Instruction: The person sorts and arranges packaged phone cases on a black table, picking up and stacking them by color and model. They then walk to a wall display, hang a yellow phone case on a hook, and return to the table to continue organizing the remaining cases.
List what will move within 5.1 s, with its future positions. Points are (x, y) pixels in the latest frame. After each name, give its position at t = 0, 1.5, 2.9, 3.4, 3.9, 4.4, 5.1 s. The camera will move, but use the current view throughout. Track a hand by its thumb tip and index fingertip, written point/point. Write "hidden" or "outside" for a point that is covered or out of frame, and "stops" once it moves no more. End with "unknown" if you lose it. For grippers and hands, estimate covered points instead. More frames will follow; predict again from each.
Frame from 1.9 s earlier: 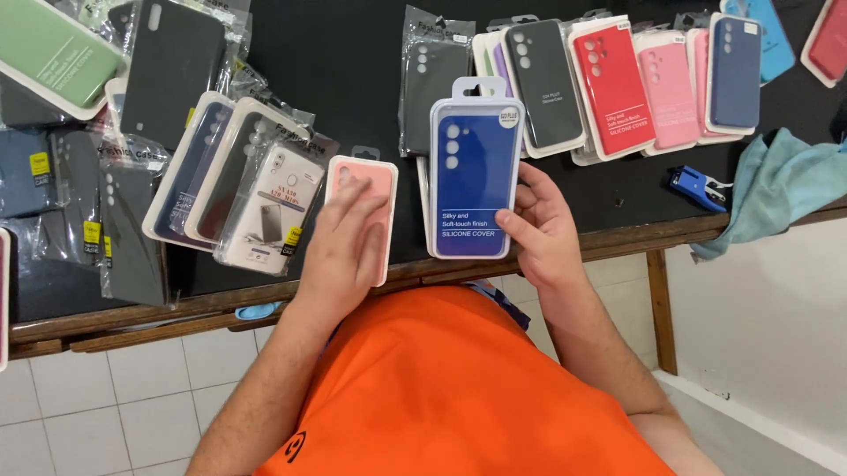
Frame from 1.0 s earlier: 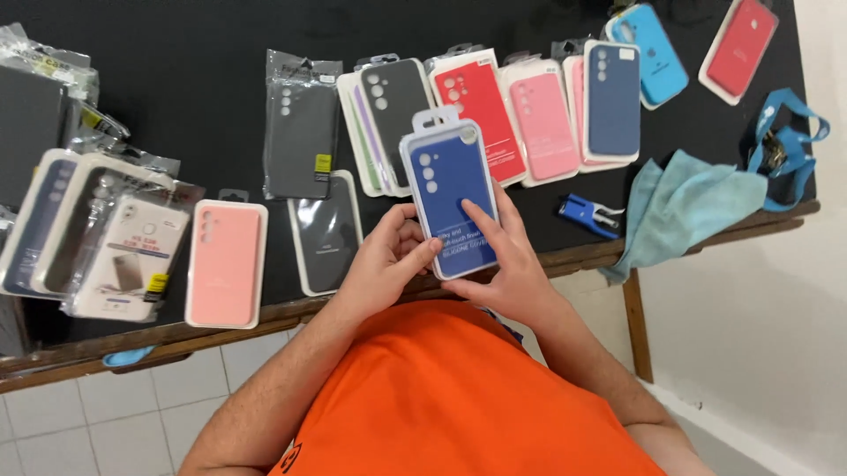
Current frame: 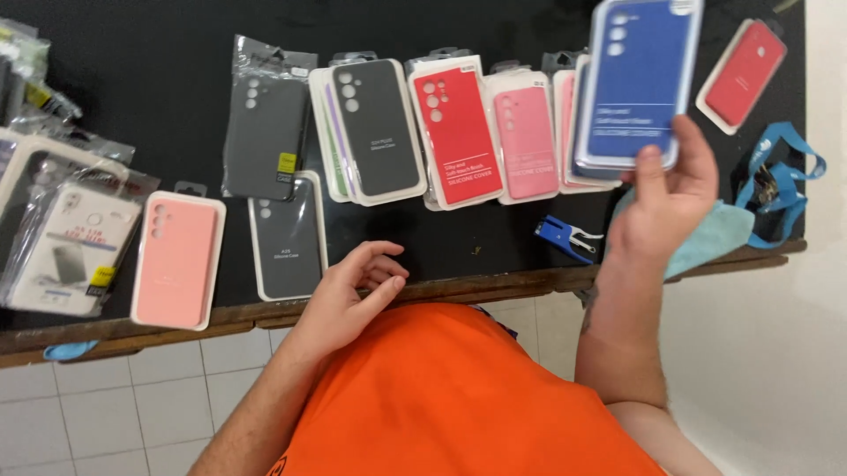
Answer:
royal blue boxed phone case: (638, 82) (605, 118) stops
black phone case in plastic bag: (266, 124) (266, 124) (235, 185) (144, 75) (68, 61) stops
black boxed phone case: (288, 238) (288, 238) (225, 262) (102, 143) outside stops
clear phone case with white insert: (73, 245) (73, 245) (83, 240) (89, 260) (199, 226) (230, 200) (241, 182)
black silicone case in white box: (29, 185) (29, 185) (45, 181) (65, 212) (144, 195) (160, 208) (178, 205)
navy boxed silicone cover: outside outside (13, 166) (34, 215) (121, 197) (117, 203) (107, 206)
left hand: (398, 280)/(404, 254) (336, 295)/(335, 264) (69, 230)/outside (70, 260)/outside (145, 239)/(130, 203) (134, 223)/(127, 199) (132, 224)/(115, 200)
right hand: (647, 146)/(682, 124) (517, 205)/(527, 198) (294, 306)/(289, 224) (237, 179)/(218, 128) (195, 261)/(218, 201) (220, 228)/(227, 196) (233, 213)/(242, 180)

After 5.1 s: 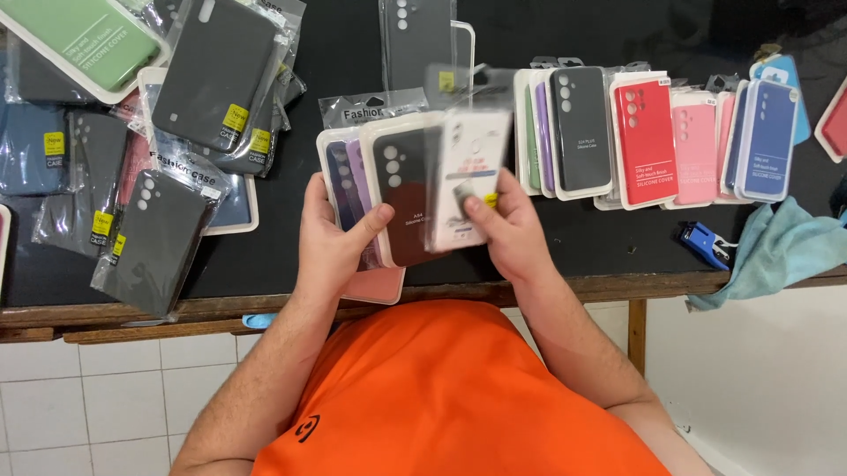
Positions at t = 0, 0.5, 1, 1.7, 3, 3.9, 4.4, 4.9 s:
salmon pink boxed phone case: (376, 284) (376, 284) (376, 284) (376, 284) (380, 221) hidden hidden hidden
clear phone case with white insert: (468, 172) (535, 114) (442, 65) hidden hidden hidden hidden hidden
black silicone case in white box: (408, 189) (487, 120) (408, 74) hidden hidden hidden hidden hidden
lilac phone case in plastic bag: (360, 185) (371, 186) (386, 186) (439, 76) hidden hidden hidden hidden
navy boxed silicone cover: (340, 185) (316, 181) (329, 174) (360, 171) (440, 70) stops
bunch of bagged black phone cases: (216, 71) (216, 71) (216, 71) (216, 71) (234, 46) (385, 210) stops
dark grey phone case in plastic bag: (156, 238) (156, 238) (156, 238) (156, 238) (156, 238) (156, 238) (183, 218) (12, 239)
navy S24 Ultra boxed case: (233, 201) (233, 201) (233, 201) (233, 201) (233, 201) (233, 201) (233, 201) (75, 168)
left hand: (394, 203)/(354, 180) (349, 185)/(329, 178) (363, 191)/(344, 173) (348, 177)/(342, 162) (285, 119)/(171, 22) (423, 284)/(344, 201) (217, 254)/(156, 191) (35, 255)/outside
right hand: (467, 200)/(468, 170) (524, 142)/(543, 113) (469, 81)/(497, 37) (461, 77)/(482, 37) (409, 236)/(406, 226) (409, 222)/(423, 154) (300, 275)/(293, 227) (194, 228)/(202, 139)

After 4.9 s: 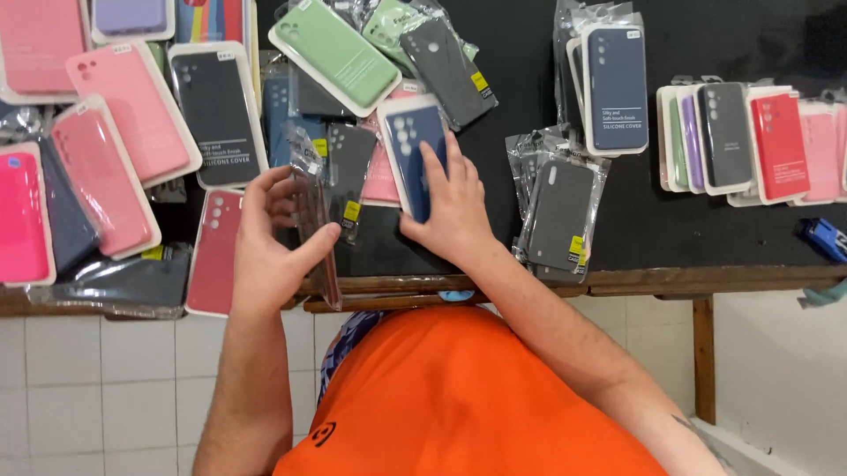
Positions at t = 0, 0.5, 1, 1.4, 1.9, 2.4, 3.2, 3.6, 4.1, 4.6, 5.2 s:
dark grey phone case in plastic bag: (312, 218) (287, 197) hidden hidden hidden hidden hidden hidden hidden hidden hidden
navy S24 Ultra boxed case: (416, 156) (392, 237) (298, 202) (308, 190) (350, 213) (732, 272) (733, 216) (702, 152) (763, 168) (837, 133) (833, 132)
pink Ultra boxed silicone cover: (381, 172) (381, 172) (413, 165) (432, 184) (529, 214) (783, 276) outside outside outside outside outside
left hand: (337, 229)/(284, 169) (387, 254)/(383, 213) (277, 223)/(269, 185) (291, 212)/(279, 170) (325, 230)/(311, 193) (683, 274)/(685, 251) (697, 211)/(695, 191) (667, 166)/(661, 144) (726, 177)/(714, 158) (799, 133)/(799, 118) (798, 131)/(794, 114)
right hand: (405, 218)/(425, 145) (411, 312)/(426, 221) (426, 219)/(433, 163) (427, 247)/(454, 178) (550, 251)/(581, 190) (791, 317)/(802, 290) outside outside outside outside outside

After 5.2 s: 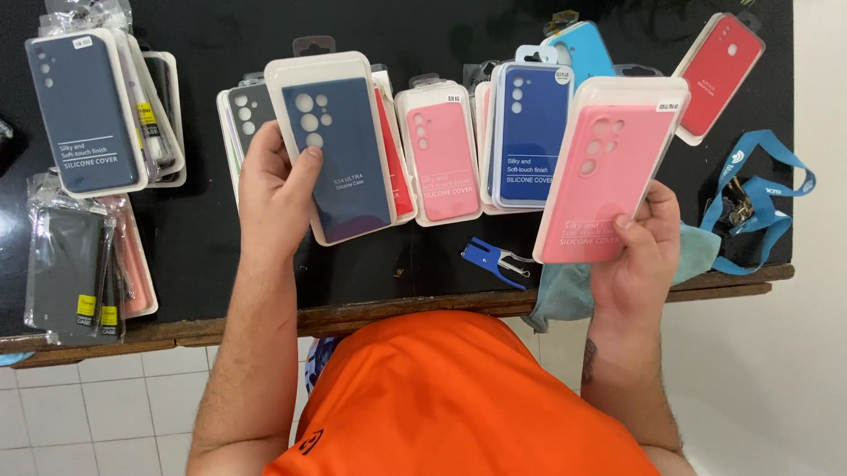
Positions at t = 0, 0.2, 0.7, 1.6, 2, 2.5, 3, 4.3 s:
navy S24 Ultra boxed case: (331, 148) (338, 153) (333, 168) (239, 196) (226, 198) (184, 228) (212, 270) (290, 153)
pink Ultra boxed silicone cover: (610, 171) (631, 169) (709, 161) (519, 153) (498, 153) (370, 141) (362, 149) (362, 149)
left hand: (312, 146)/(310, 122) (318, 149)/(318, 126) (312, 166)/(312, 142) (216, 206)/(210, 178) (202, 212)/(194, 188) (161, 245)/(144, 215) (187, 275)/(188, 257) (271, 275)/(264, 265)
right hand: (621, 220)/(642, 187) (638, 220)/(664, 188) (706, 219)/(745, 181) (537, 193)/(559, 141) (520, 193)/(539, 138) (394, 192)/(407, 123) (399, 228)/(393, 177) (386, 278)/(381, 264)

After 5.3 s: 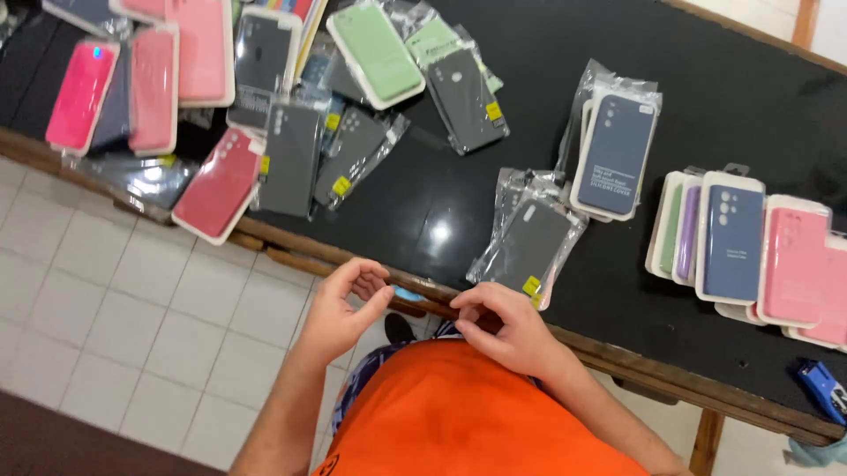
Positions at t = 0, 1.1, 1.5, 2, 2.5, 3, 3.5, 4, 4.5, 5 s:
dark grey phone case in plastic bag: (291, 159) (252, 129) (260, 135) (311, 165) (328, 145) (348, 148) (354, 157) (362, 155) (367, 161) (343, 136)
black boxed silicone cover: (265, 66) (265, 66) (265, 66) (265, 66) (302, 106) (298, 114) (313, 109) (319, 110) (321, 127) (267, 112)
dark red boxed phone case: (220, 184) (220, 184) (220, 184) (220, 184) (214, 196) (230, 198) (214, 176) (192, 164) (185, 138) (134, 107)
blue phone case in plastic bag: hidden (245, 41) (245, 41) (245, 41) (267, 92) (288, 100) (324, 104) (342, 112) (355, 121) hidden
left hand: (389, 290)/(388, 274) (274, 197)/(277, 160) (281, 203)/(287, 145) (277, 168)/(276, 118) (298, 200)/(312, 157) (254, 218)/(265, 155) (258, 205)/(254, 141) (241, 185)/(243, 142) (269, 178)/(260, 133) (263, 161)/(249, 118)
right hand: (460, 323)/(454, 308) (337, 240)/(341, 222) (310, 189)/(317, 163) (328, 203)/(344, 162) (316, 187)/(327, 148) (315, 187)/(323, 148) (312, 184)/(321, 143) (335, 185)/(338, 148) (343, 201)/(360, 162) (286, 112)/(280, 44)

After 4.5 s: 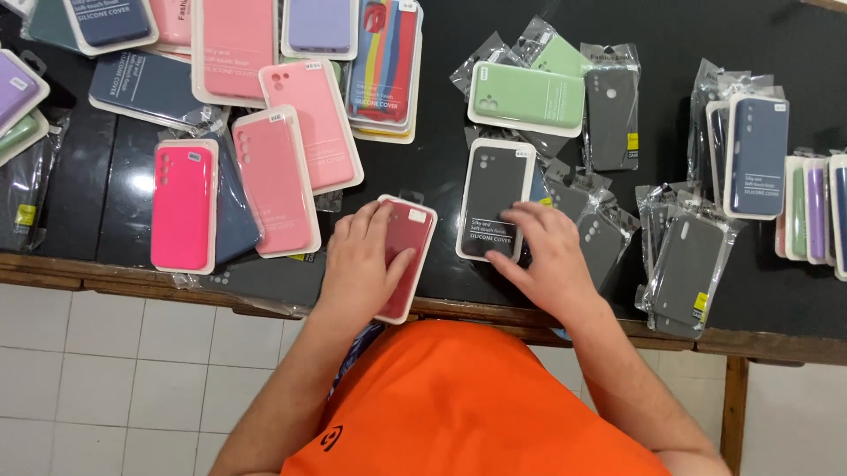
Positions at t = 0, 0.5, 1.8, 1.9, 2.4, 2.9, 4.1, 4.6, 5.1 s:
dark red boxed phone case: (400, 258) (387, 255) (369, 251) stops
rainbow striped boxed phone case: (384, 63) (377, 57) (428, 42) stops
yellow boxed phone case: hidden hidden (384, 81) (384, 79) (402, 136) (395, 181) (229, 198) (238, 192) (258, 192)
light pink boxed phone case: (312, 124) (312, 124) (312, 124) (312, 124) (312, 124) (312, 124) (481, 109) (532, 103) (532, 103)
green phone case in plastic bag: hidden hidden hidden hidden hidden hidden (430, 122) (438, 119) (432, 94)
blue phone case in plastic bag: (540, 189) hidden hidden hidden (545, 220) (545, 220) (545, 220) (545, 220) hidden
left hand: (410, 250)/(388, 205) (404, 236)/(378, 194) (399, 238)/(379, 194) (397, 238)/(379, 194) (404, 197)/(370, 160) (390, 223)/(382, 188) (256, 255)/(215, 209) (265, 250)/(227, 204) (292, 249)/(266, 214)
right hand: (492, 257)/(504, 215) (395, 172)/(385, 103) (375, 141)/(382, 83) (375, 140)/(381, 90) (426, 176)/(418, 154) (424, 135)/(417, 131) (483, 127)/(499, 97) (548, 114)/(580, 69) (422, 134)/(453, 41)

